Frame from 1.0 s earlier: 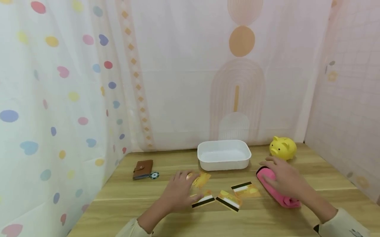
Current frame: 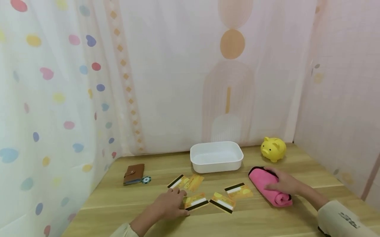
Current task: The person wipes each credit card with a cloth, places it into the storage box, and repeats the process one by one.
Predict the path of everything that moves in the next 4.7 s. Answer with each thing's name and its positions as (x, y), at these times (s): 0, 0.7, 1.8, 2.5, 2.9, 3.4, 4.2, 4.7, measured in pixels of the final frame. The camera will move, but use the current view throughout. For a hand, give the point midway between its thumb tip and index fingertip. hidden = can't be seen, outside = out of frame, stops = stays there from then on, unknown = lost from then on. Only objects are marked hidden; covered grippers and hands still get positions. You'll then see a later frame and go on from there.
pink cloth with black trim: (270, 186) (270, 188) (271, 190) (271, 191) (265, 189) (252, 187) (239, 186) (235, 189)
yellow credit card: (195, 201) (196, 202) (197, 203) (198, 198) (203, 189) (213, 181) (217, 178) (217, 177)
left hand: (181, 203) (181, 204) (182, 200) (183, 192) (187, 185) (198, 180) (207, 177) (210, 176)
right hand: (254, 176) (253, 182) (252, 182) (251, 183) (247, 181) (233, 175) (221, 173) (215, 175)

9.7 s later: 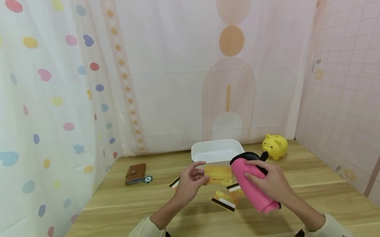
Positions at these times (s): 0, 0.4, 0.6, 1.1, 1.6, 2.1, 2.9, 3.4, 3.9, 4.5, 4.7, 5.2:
pink cloth with black trim: (253, 182) (253, 183) (252, 183) (252, 183) (254, 182) (246, 184) (239, 185) (237, 186) (235, 186) (239, 183) (240, 182) (245, 180)
yellow credit card: (218, 175) (218, 175) (219, 175) (220, 174) (220, 173) (220, 176) (217, 177) (217, 183) (217, 181) (218, 179) (219, 178) (221, 177)
left hand: (199, 169) (200, 170) (201, 170) (203, 174) (203, 173) (205, 176) (207, 179) (210, 181) (211, 183) (208, 182) (207, 182) (205, 180)
right hand: (235, 168) (234, 169) (233, 169) (233, 169) (236, 167) (229, 169) (221, 172) (219, 175) (217, 176) (222, 173) (223, 171) (229, 170)

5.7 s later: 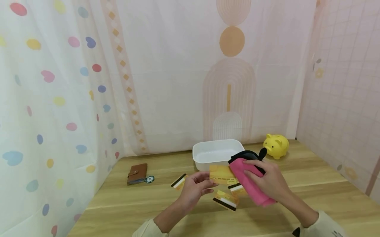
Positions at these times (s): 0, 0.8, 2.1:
yellow credit card: (223, 175) (219, 160) (204, 157)
left hand: (205, 176) (199, 160) (193, 157)

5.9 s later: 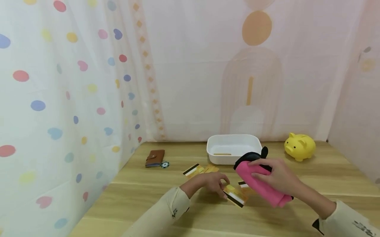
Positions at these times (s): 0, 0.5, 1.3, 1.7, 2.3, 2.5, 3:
pink cloth with black trim: (261, 180) (271, 183) (271, 183) (267, 183) (263, 181) (263, 180) (258, 179)
yellow credit card: (235, 196) (235, 196) (235, 193) (233, 177) (235, 171) stops
left hand: (219, 189) (217, 192) (218, 186) (216, 176) (220, 169) (222, 171) (225, 174)
right hand: (240, 170) (250, 171) (249, 172) (246, 171) (243, 168) (243, 168) (240, 168)

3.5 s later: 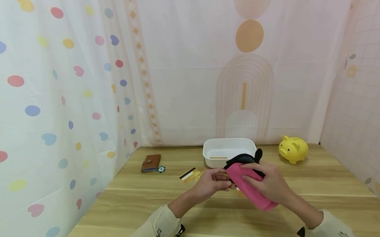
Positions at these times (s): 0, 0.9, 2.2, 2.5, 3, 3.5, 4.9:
pink cloth with black trim: (250, 182) (249, 181) (257, 177) (259, 177) (261, 177) (263, 177) (265, 178)
yellow credit card: hidden (230, 178) (234, 172) (232, 170) (232, 170) (229, 166) (234, 170)
left hand: (223, 178) (222, 177) (216, 175) (215, 174) (213, 171) stops
right hand: (232, 173) (232, 170) (240, 166) (242, 165) (243, 164) stops

